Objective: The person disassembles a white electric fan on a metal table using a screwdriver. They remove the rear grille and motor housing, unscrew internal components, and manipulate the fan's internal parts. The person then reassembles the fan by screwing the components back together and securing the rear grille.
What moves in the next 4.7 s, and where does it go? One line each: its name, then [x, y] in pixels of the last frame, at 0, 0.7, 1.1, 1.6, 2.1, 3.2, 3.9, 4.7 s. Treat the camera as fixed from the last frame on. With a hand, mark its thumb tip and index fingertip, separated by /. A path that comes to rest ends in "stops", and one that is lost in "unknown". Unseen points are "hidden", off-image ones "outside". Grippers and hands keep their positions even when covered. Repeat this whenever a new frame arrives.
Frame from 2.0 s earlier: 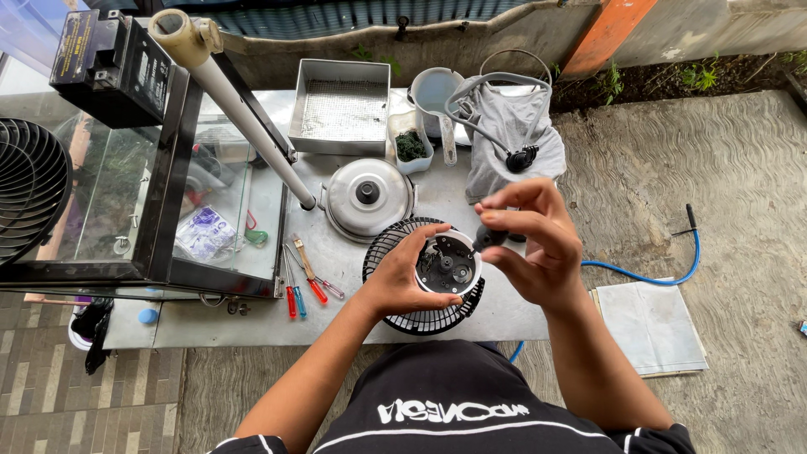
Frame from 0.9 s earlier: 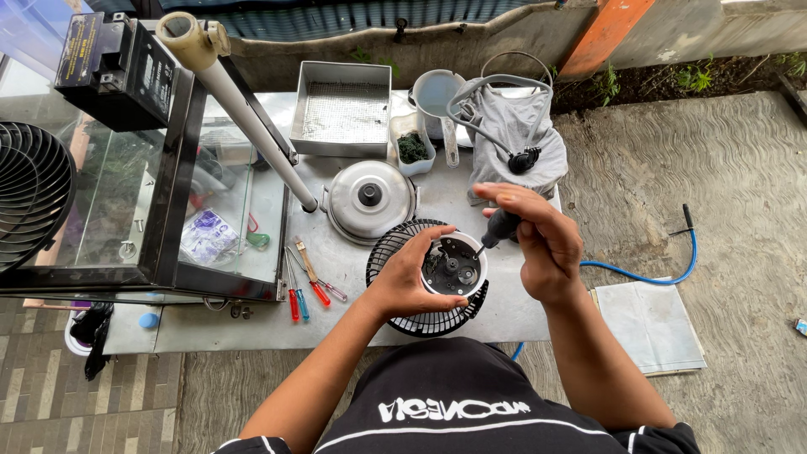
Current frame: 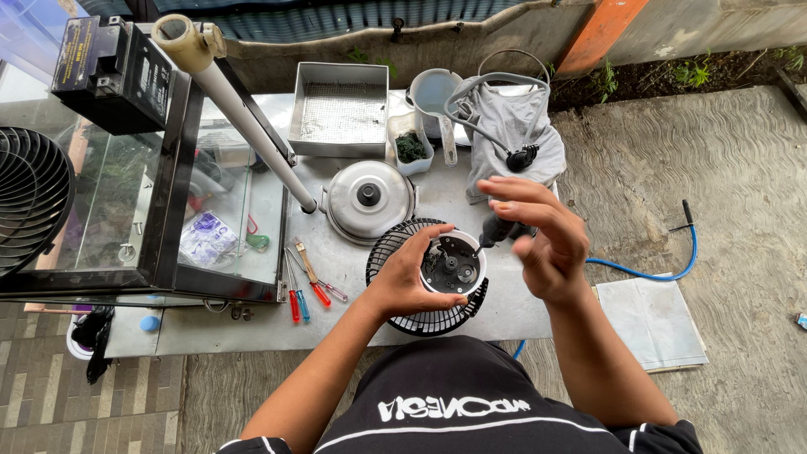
black-handled screwdriver: [494, 230] [496, 219] [503, 219] [500, 209] [508, 214] [541, 209] [560, 210] [540, 190]
left hand: [460, 305]/[450, 228] [459, 303]/[450, 227] [461, 303]/[451, 227] [461, 303]/[451, 227] [462, 305]/[453, 228] [464, 304]/[450, 224] [470, 255]/[465, 251] [469, 252]/[462, 248]
right hand: [508, 246]/[502, 214] [504, 227]/[505, 202] [482, 233]/[514, 178] [486, 235]/[494, 194] [475, 242]/[486, 208] [510, 227]/[519, 174] [529, 226]/[534, 181] [515, 211]/[509, 170]

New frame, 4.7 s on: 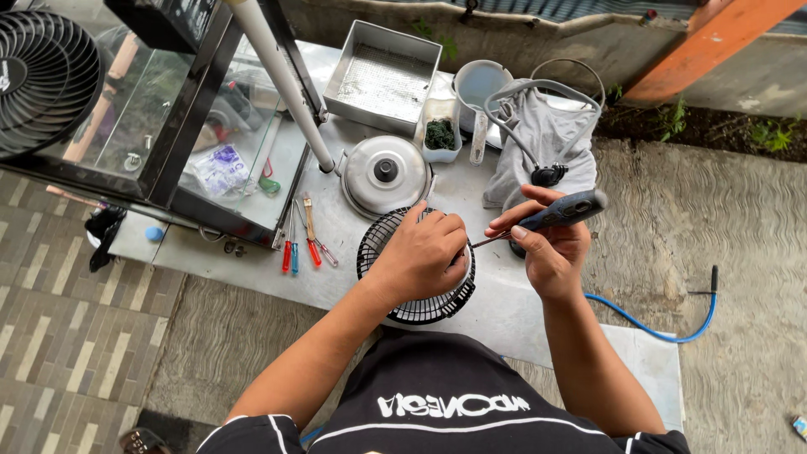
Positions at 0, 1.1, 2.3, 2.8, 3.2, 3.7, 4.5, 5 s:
black-handled screwdriver: [550, 216] [425, 161] [248, 140] [220, 142] [172, 147] [138, 139] [241, 144] [297, 159]
small metal screw: hidden [314, 230] hidden [137, 155] [108, 162] hidden hidden hidden
left hand: [461, 256]/[456, 250] [319, 237]/[298, 229] [124, 151]/[128, 142] [131, 160]/[127, 160] [101, 165]/[98, 162] [77, 167]/[74, 164] [144, 177]/[144, 168] [196, 214]/[188, 204]
right hand: [518, 230]/[525, 187] [420, 183]/[411, 169] [230, 164]/[243, 156] [206, 165]/[219, 160] [176, 163]/[187, 157] [147, 157]/[159, 151] [230, 168]/[243, 160] [284, 183]/[293, 173]

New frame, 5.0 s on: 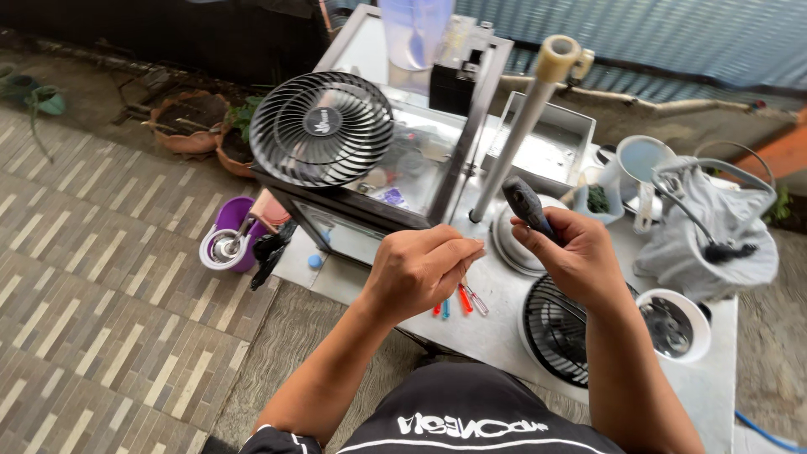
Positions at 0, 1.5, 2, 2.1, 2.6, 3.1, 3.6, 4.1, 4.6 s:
black-handled screwdriver: [531, 212] [692, 252] [678, 243] [676, 241] [677, 239] [670, 241] [679, 246] [678, 258] [682, 251]
left hand: [478, 254]/[477, 245] [647, 311]/[635, 289] [650, 309]/[639, 286] [647, 309]/[637, 287] [648, 308]/[637, 285] [656, 305]/[644, 286] stops
right hand: [518, 232]/[517, 224] [676, 266]/[673, 247] [664, 262]/[659, 243] [662, 260]/[658, 241] [662, 259]/[657, 241] [651, 265]/[660, 246] [658, 273]/[663, 243] [663, 282]/[667, 263] [659, 276]/[665, 255]

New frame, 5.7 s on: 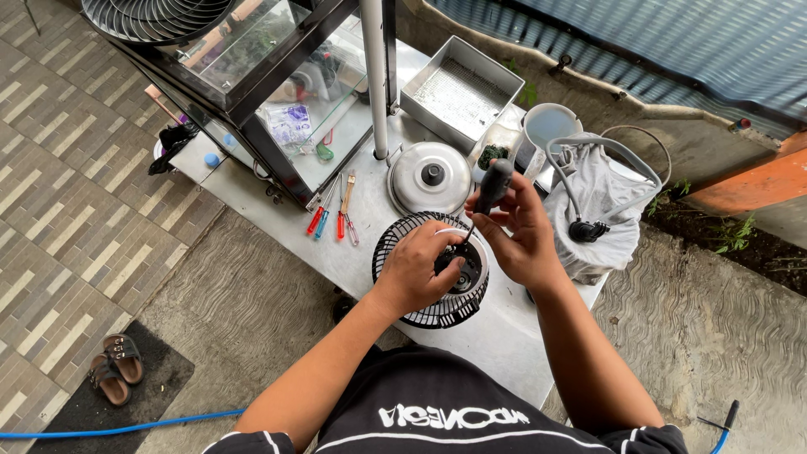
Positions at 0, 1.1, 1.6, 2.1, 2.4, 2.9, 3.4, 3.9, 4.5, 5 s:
black-handled screwdriver: [490, 192] [495, 210] [486, 210] [489, 207] [506, 226] [502, 210] [494, 205] [495, 194] [496, 200] [501, 197]
right hand: [476, 220]/[494, 170] [478, 226]/[498, 182] [474, 231]/[494, 184] [481, 228]/[499, 181] [467, 236]/[483, 204] [471, 231]/[486, 191] [475, 230]/[484, 189] [488, 221]/[493, 180] [475, 223]/[496, 179] [480, 226]/[490, 189]

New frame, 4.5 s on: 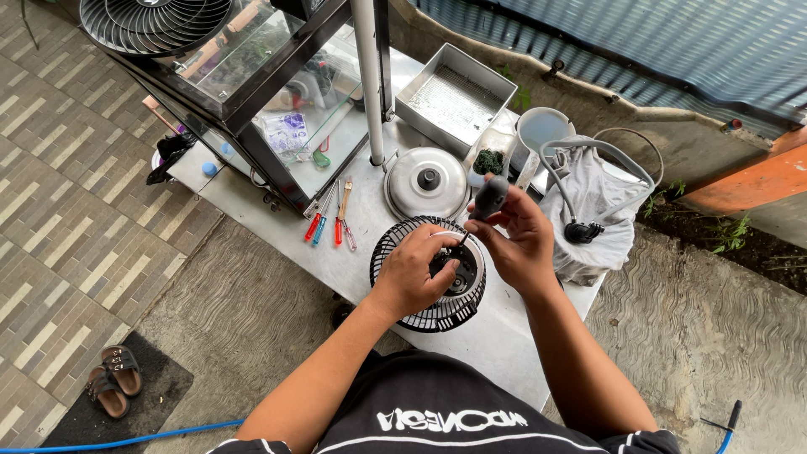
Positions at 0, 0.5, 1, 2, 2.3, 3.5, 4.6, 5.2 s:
right hand: [468, 225]/[486, 181] [473, 227]/[481, 191] [468, 230]/[468, 204] [468, 231]/[471, 195] [464, 228]/[473, 202] [469, 228]/[473, 199] stops

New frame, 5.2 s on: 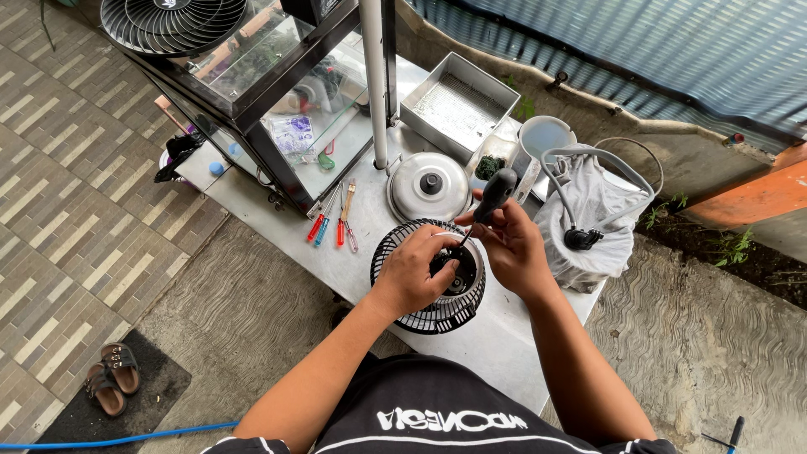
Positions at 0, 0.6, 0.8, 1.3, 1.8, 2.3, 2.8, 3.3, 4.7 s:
black-handled screwdriver: [493, 198] [487, 201] [485, 201] [483, 191] [492, 196] [495, 198] [499, 208] [497, 207] [522, 201]
right hand: [472, 230]/[476, 196] [465, 231]/[469, 201] [466, 234]/[468, 198] [468, 230]/[467, 198] [472, 230]/[474, 197] [471, 233]/[476, 198] [470, 231]/[474, 200] [471, 232]/[475, 198] [487, 233]/[501, 183]

